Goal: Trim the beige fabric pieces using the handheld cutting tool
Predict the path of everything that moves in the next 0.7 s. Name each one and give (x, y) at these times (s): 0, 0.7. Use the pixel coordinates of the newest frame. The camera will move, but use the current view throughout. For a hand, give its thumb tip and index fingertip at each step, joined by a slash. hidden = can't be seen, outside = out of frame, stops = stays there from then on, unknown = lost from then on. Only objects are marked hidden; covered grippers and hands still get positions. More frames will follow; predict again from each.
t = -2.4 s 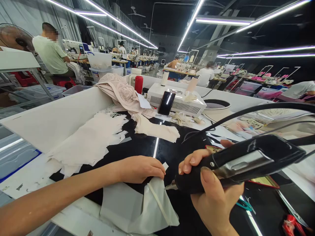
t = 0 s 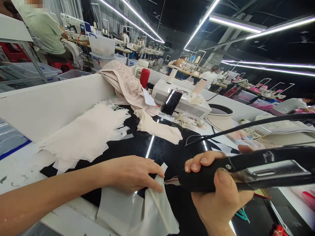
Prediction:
black handheld cutting tool: (246, 170) (240, 161)
right hand: (214, 161)/(239, 148) (206, 152)/(221, 147)

